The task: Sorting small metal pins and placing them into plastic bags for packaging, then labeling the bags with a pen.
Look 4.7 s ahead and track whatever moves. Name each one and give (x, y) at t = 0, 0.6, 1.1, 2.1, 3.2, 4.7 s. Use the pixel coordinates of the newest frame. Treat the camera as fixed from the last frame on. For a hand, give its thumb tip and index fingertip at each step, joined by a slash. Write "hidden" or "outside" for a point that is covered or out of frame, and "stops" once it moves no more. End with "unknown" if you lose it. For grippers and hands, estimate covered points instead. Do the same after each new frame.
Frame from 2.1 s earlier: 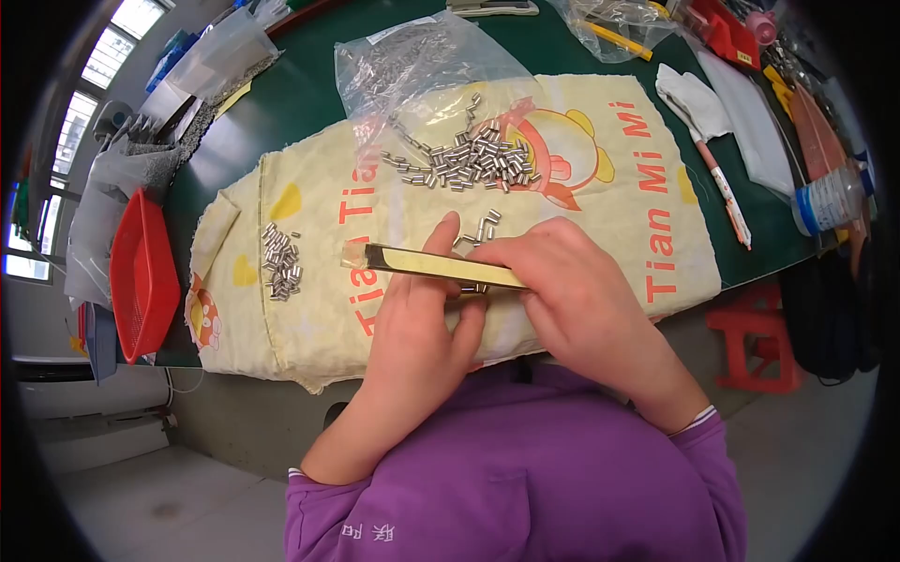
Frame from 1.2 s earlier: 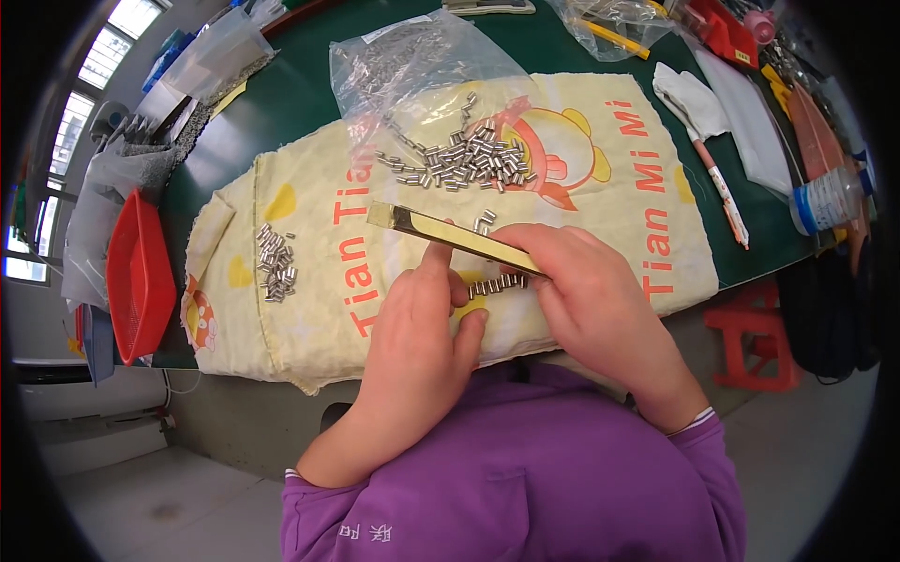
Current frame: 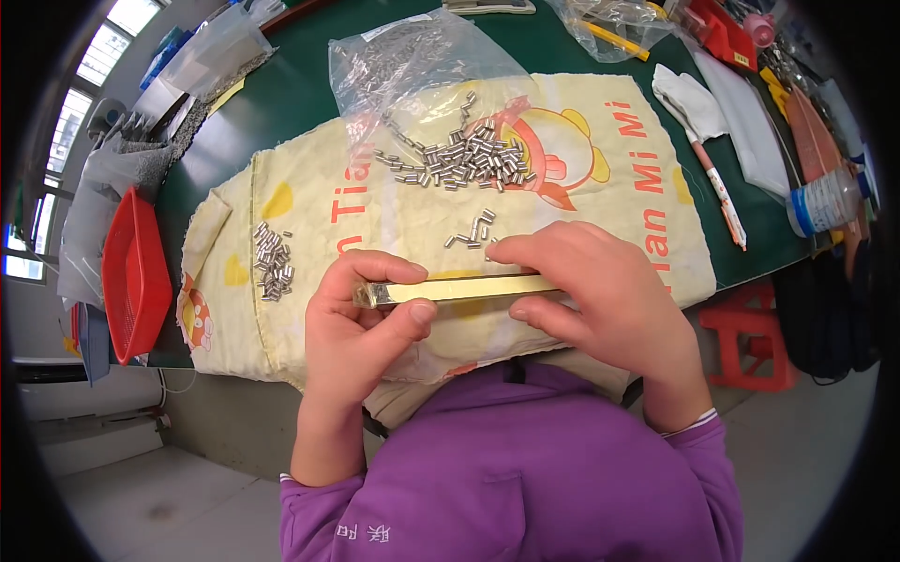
yellow-faced magnetic metal strip: (471, 288) (494, 285) (498, 305) (497, 284) (473, 294) (489, 287)
row of small metal pins: hidden hidden (496, 300) (495, 275) (495, 286) (488, 284)
left hand: (422, 316)/(406, 274) (441, 308)/(427, 282) (446, 322)/(444, 307) (451, 289)/(447, 285) (441, 306)/(421, 283) (449, 304)/(446, 291)
right hand: (530, 298)/(506, 264) (552, 292)/(554, 268) (547, 307)/(548, 290) (550, 272)/(546, 269) (549, 289)/(543, 281) (542, 282)/(533, 273)

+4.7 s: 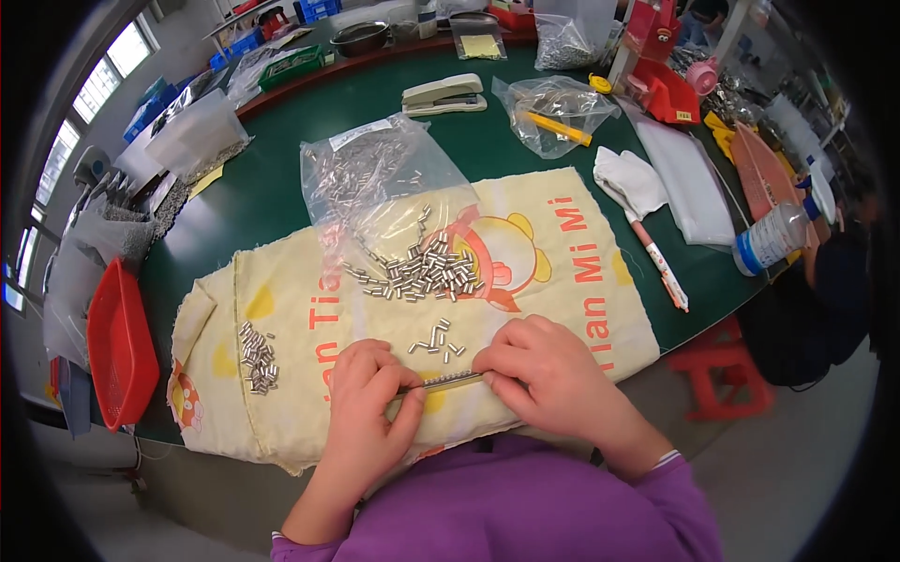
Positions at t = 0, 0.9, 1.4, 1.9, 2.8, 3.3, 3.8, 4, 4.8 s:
yellow-faced magnetic metal strip: (450, 381) (482, 378) (482, 378) (482, 375) (480, 369) (474, 374) (451, 380) (452, 383) (454, 390)
right hand: (495, 373)/(487, 366) (553, 168)/(553, 139) (548, 173)/(551, 148) (545, 173)/(549, 148) (545, 171)/(548, 148) (532, 338)/(528, 316) (484, 380)/(485, 366) (486, 382)/(487, 370) (490, 383)/(490, 374)

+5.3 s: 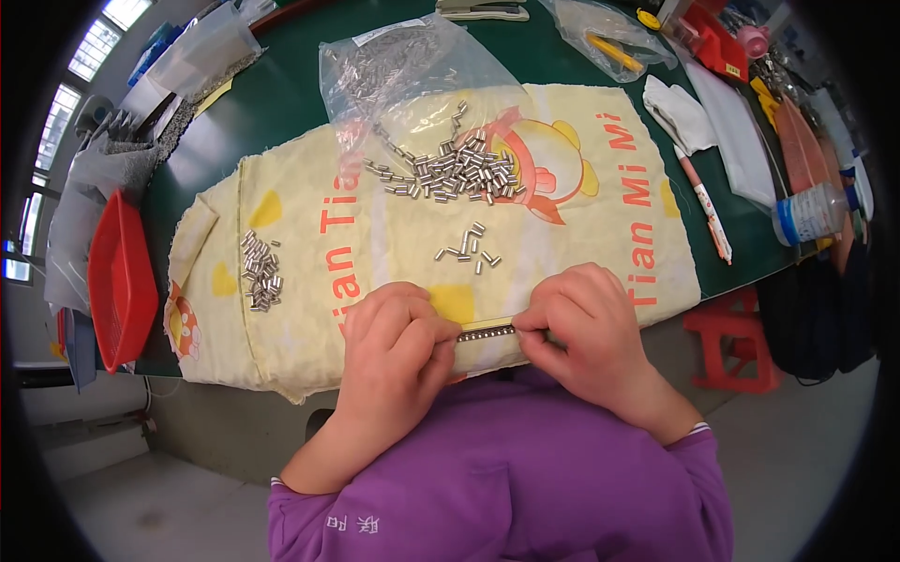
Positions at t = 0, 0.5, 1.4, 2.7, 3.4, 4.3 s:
yellow-faced magnetic metal strip: (487, 332) (484, 322) (419, 281) (564, 165) (445, 240) (450, 273)
row of small metal pins: (487, 334) (484, 326) (405, 286) (350, 295) hidden hidden
left hand: (439, 339)/(446, 330) (442, 330)/(444, 321) (382, 301)/(377, 260) (370, 288)/(360, 260) (459, 289)/(457, 234) (455, 283)/(463, 237)
right hand: (528, 330)/(533, 323) (530, 320)/(534, 309) (443, 283)/(450, 274) (554, 228)/(552, 213) (501, 268)/(498, 248) (503, 292)/(499, 272)

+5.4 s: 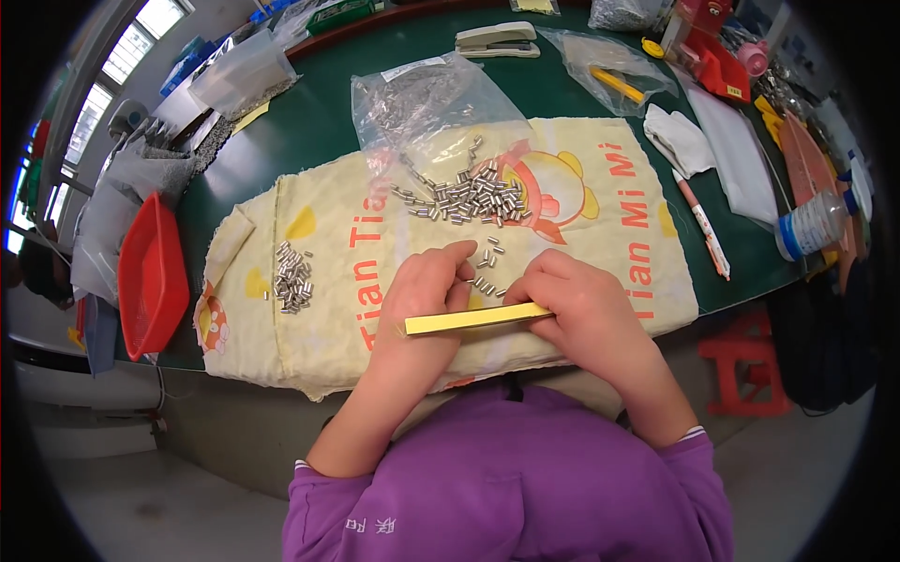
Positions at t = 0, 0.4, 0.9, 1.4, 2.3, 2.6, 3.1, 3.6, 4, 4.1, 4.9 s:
yellow-faced magnetic metal strip: (478, 318) (531, 215) (520, 207) (510, 203) (510, 225) (513, 228) (503, 307) (456, 235) (447, 251) (429, 258) (514, 216)
row of small metal pins: (488, 285) (488, 285) (488, 291) (490, 305) stops
left hand: (461, 290)/(470, 250) (455, 285)/(458, 240) (464, 301)/(459, 238) (461, 291)/(460, 243) (505, 249)/(517, 228) (488, 260)/(494, 247) (458, 299)/(466, 281) (439, 298)/(447, 253) (454, 313)/(457, 267) (448, 318)/(449, 270) (455, 313)/(473, 242)
right hand: (525, 322)/(518, 306) (535, 265)/(518, 244) (504, 266)/(478, 248) (534, 234)/(524, 226) (532, 256)/(522, 243) (547, 258)/(534, 247) (534, 318)/(522, 301) (515, 249)/(504, 234) (500, 272)/(494, 255) (485, 274)/(478, 258) (532, 269)/(512, 251)

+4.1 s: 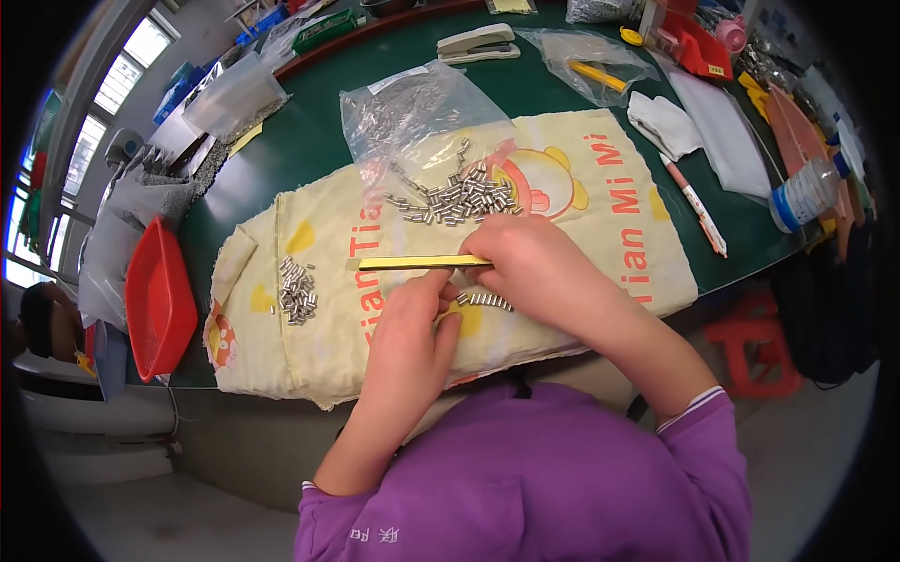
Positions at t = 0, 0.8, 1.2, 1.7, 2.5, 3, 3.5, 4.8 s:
yellow-faced magnetic metal strip: (427, 261) (506, 214) (494, 283) (486, 302) (474, 317) (480, 305) (485, 298) (484, 327)
row of small metal pins: (485, 299) (485, 299) (485, 299) (484, 303) (483, 310) (480, 299) (482, 292) (484, 330)
left hand: (451, 318)/(448, 272) (458, 313)/(469, 243) (440, 304)/(398, 218) (446, 313)/(445, 283) (430, 325)/(422, 308) (442, 316)/(437, 305) (442, 307)/(437, 300) (437, 338)/(444, 329)
right hand: (483, 273)/(476, 258) (527, 264)/(507, 247) (532, 305)/(523, 274) (524, 322)/(528, 298) (536, 327)/(542, 314) (536, 306)/(532, 296) (531, 288)/(531, 284) (531, 328)/(532, 317)

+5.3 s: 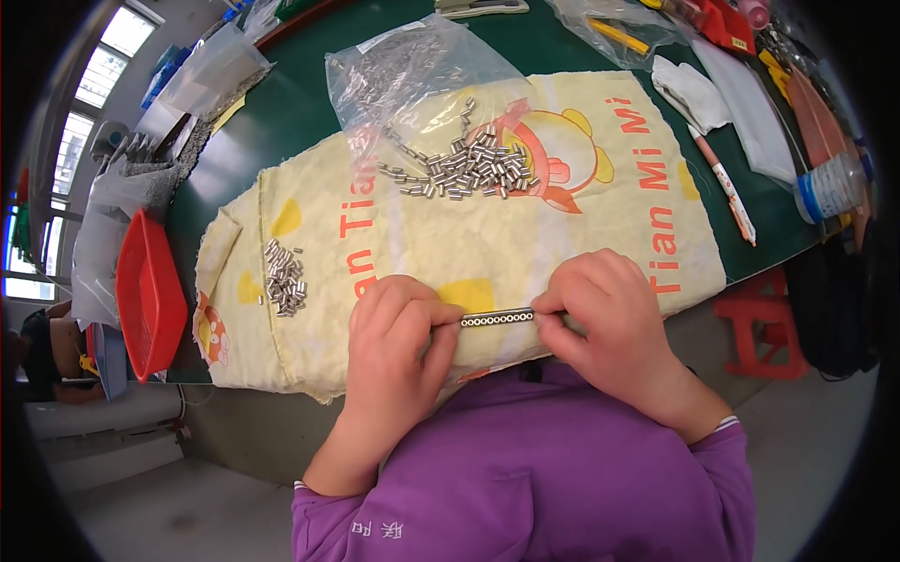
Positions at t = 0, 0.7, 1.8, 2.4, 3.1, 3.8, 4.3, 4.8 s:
yellow-faced magnetic metal strip: (496, 315) (358, 246) (380, 274) (729, 308) hidden hidden hidden hidden
row of small metal pins: (496, 319) (356, 254) hidden hidden hidden hidden hidden hidden
left hand: (441, 324)/(448, 316) (365, 265)/(356, 232) (307, 283)/(308, 272) (384, 279)/(390, 286) (367, 340)/(365, 348) (369, 349)/(367, 348) (336, 355)/(333, 355) (334, 346)/(330, 345)
right hand: (548, 316)/(554, 309) (386, 260)/(371, 237) (461, 286)/(433, 258) (724, 308)/(722, 304) (545, 229)/(541, 230) (471, 267)/(470, 265) (465, 296)/(461, 291) (513, 283)/(507, 274)

